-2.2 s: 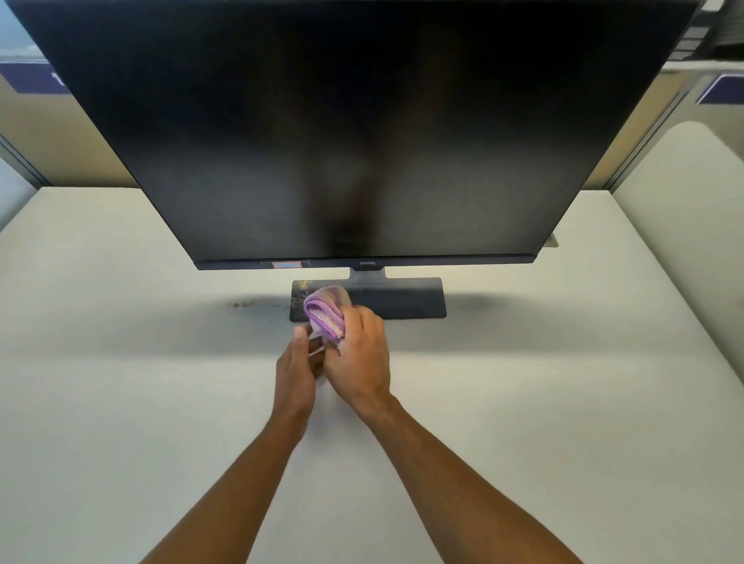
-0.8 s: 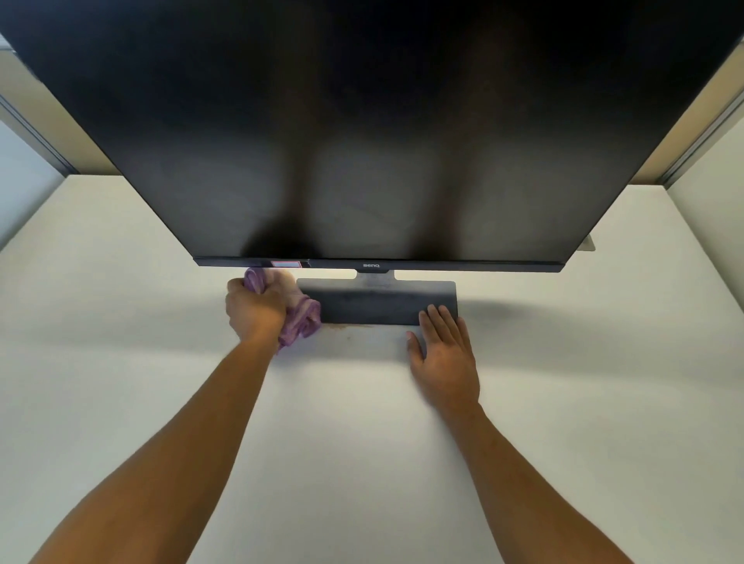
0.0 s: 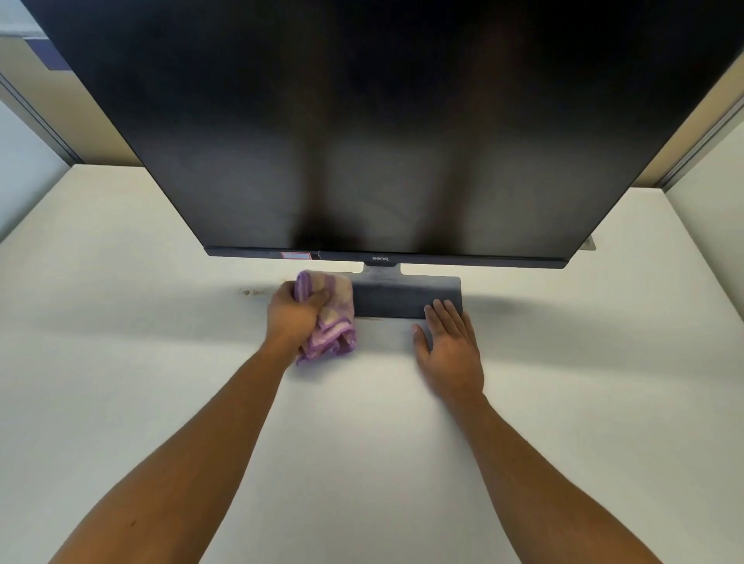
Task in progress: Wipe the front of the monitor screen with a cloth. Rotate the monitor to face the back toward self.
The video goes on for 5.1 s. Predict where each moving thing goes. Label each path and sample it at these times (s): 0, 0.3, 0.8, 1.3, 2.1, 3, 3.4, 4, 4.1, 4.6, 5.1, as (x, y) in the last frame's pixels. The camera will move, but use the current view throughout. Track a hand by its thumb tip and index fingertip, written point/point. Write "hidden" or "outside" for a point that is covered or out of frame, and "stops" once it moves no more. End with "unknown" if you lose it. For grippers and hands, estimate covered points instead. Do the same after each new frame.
purple and peach cloth: (330, 315) (305, 314) (382, 360) (453, 406) (569, 417) (570, 424) stops
black BenQ monitor: (384, 134) (384, 134) (384, 134) (384, 134) (384, 134) (380, 140) (393, 145) (418, 175) (421, 179) (429, 219) (428, 263)
left hand: (322, 284)/(312, 292) (290, 284)/(273, 292) (379, 335)/(370, 325) (399, 373)/(384, 355) (350, 370)/(338, 342) (350, 369)/(338, 341) (350, 369)/(337, 341) (402, 411)/(393, 366) (422, 424)/(412, 372) (515, 519)/(502, 441) (476, 526)/(461, 478)
right hand: (418, 327)/(432, 304) (419, 327)/(432, 305) (403, 347)/(398, 347) (464, 403)/(465, 392) (581, 415)/(629, 393) (548, 274)/(553, 247) (566, 294)/(557, 281) (574, 369)/(566, 356) (568, 382)/(564, 370) (517, 442)/(527, 428) (462, 497)/(467, 475)

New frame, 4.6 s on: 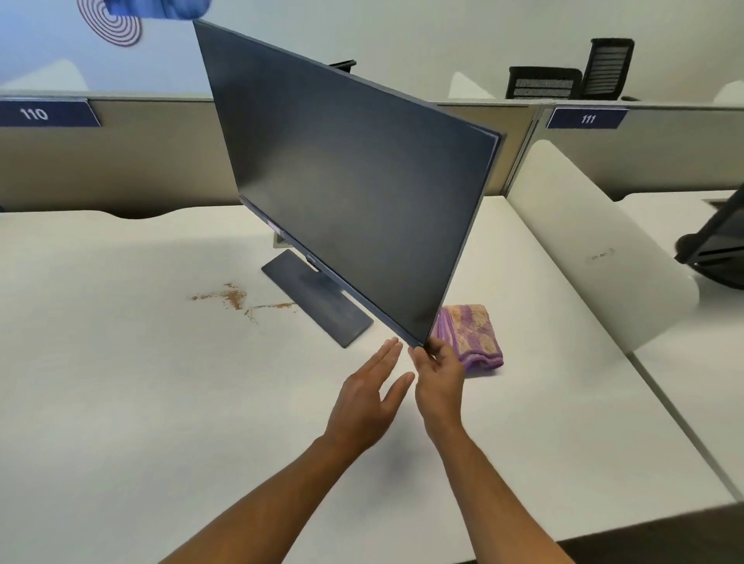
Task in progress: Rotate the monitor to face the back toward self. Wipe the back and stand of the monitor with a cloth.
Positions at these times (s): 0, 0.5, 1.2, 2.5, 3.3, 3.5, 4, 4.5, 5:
purple and peach cloth: (467, 338) (467, 338) (467, 338) (467, 338) (467, 338) (467, 338) (467, 338) (460, 332) (462, 324)
black BenQ monitor: (329, 192) (326, 210) (268, 232) (259, 188) (277, 168) stops
left hand: (413, 376)/(402, 338) (390, 388)/(377, 363) (278, 405)/(267, 393) (132, 313)/(126, 301) (149, 267)/(147, 259) (151, 265)/(148, 257) (213, 305)/(206, 306) (308, 306)/(295, 300) (311, 284)/(298, 283)
right hand: (416, 345)/(422, 337) (384, 388)/(383, 368) (313, 428)/(300, 400) (312, 337)/(336, 319) (304, 324)/(327, 310) (305, 323)/(326, 311) (345, 327)/(366, 312) (439, 346)/(464, 333) (457, 346)/(469, 325)

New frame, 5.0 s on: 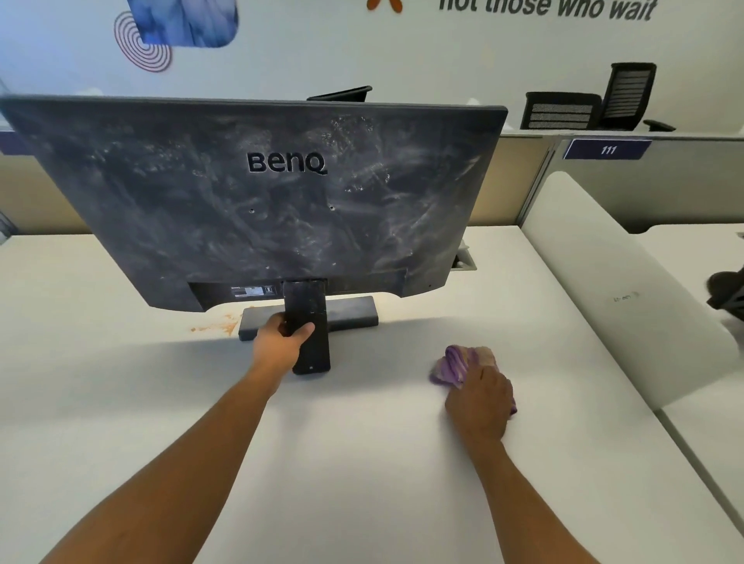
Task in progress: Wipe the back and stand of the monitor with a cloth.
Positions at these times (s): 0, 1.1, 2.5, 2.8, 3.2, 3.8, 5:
purple and peach cloth: (470, 370) (378, 184) (397, 139) (254, 187) (380, 138) (365, 147) (314, 287)
right hand: (463, 394)/(477, 371) (354, 218)/(361, 199) (368, 169)/(383, 140) (268, 203)/(262, 169) (367, 171)/(372, 142) (360, 175)/(365, 138) (314, 301)/(317, 278)

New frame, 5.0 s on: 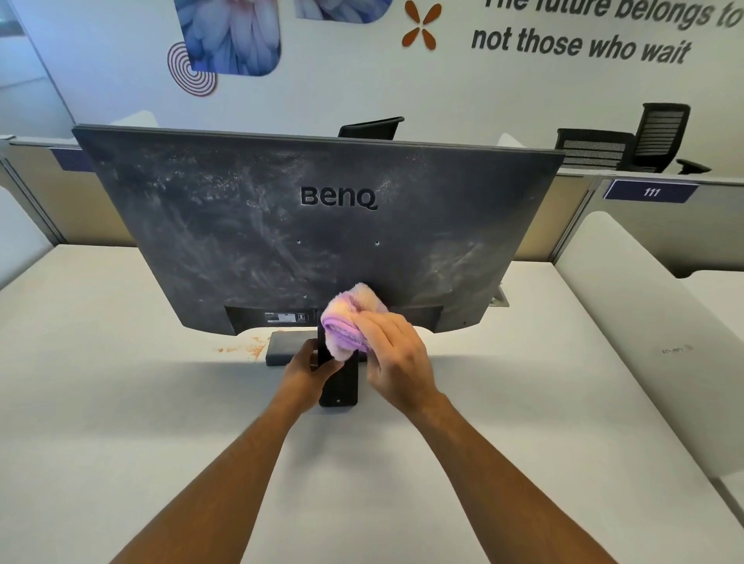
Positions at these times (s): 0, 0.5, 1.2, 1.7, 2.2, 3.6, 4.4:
purple and peach cloth: (352, 321) (408, 282) (393, 253) (483, 322) (456, 280) (384, 301) (397, 285)
left hand: (342, 355)/(327, 342) (339, 357)/(326, 345) (340, 357)/(326, 346) (339, 358)/(325, 346) (339, 359)/(324, 346) (340, 358)/(327, 348) (344, 332)/(329, 326)
right hand: (353, 337)/(356, 312) (425, 296)/(442, 282) (384, 278)/(405, 246) (474, 311)/(508, 317) (432, 289)/(467, 270) (392, 314)/(406, 291) (402, 295)/(409, 270)

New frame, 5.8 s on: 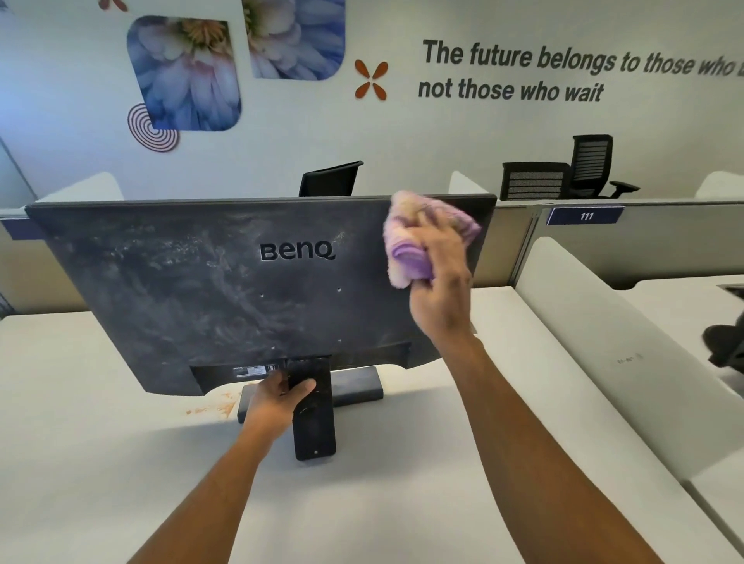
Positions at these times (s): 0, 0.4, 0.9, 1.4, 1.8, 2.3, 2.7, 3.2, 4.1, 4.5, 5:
purple and peach cloth: (425, 236) (509, 190) (312, 241) (493, 194) (311, 232) (418, 220) (349, 266) (341, 318) (429, 371) (482, 217) (410, 348)
right hand: (415, 257)/(410, 231) (522, 206)/(519, 174) (345, 269)/(305, 234) (508, 210)/(500, 183) (349, 249)/(311, 214) (399, 247)/(394, 207) (387, 275)/(375, 240) (331, 335)/(320, 313) (432, 367)/(450, 351) (477, 249)/(503, 202) (422, 350)/(417, 334)

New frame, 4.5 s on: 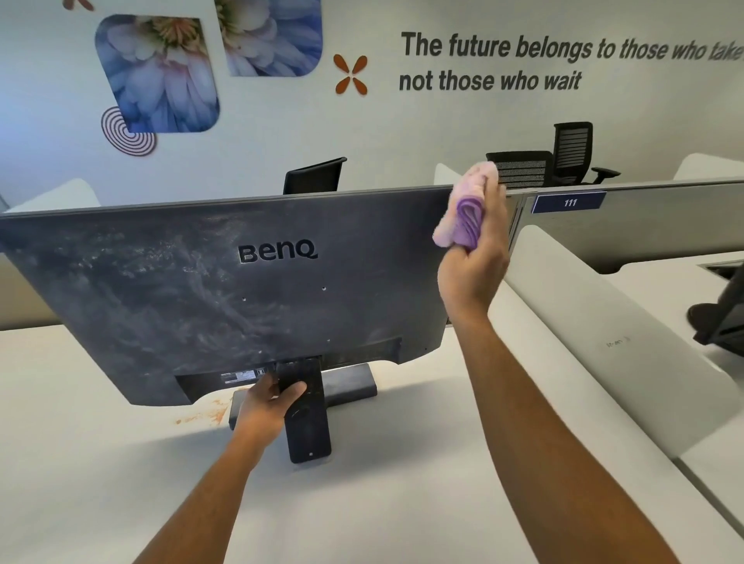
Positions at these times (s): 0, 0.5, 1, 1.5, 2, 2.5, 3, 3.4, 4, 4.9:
purple and peach cloth: (466, 207) (400, 343) (398, 238) (437, 236) (306, 345) (416, 278) (447, 304) (351, 370) (336, 357) (436, 350)
right hand: (462, 240)/(486, 191) (412, 345)/(407, 329) (380, 265)/(379, 233) (445, 251)/(451, 221) (305, 362)/(289, 343) (408, 296)/(411, 265) (438, 324)/(459, 289) (365, 373)/(363, 347) (331, 373)/(323, 350) (420, 370)/(448, 342)

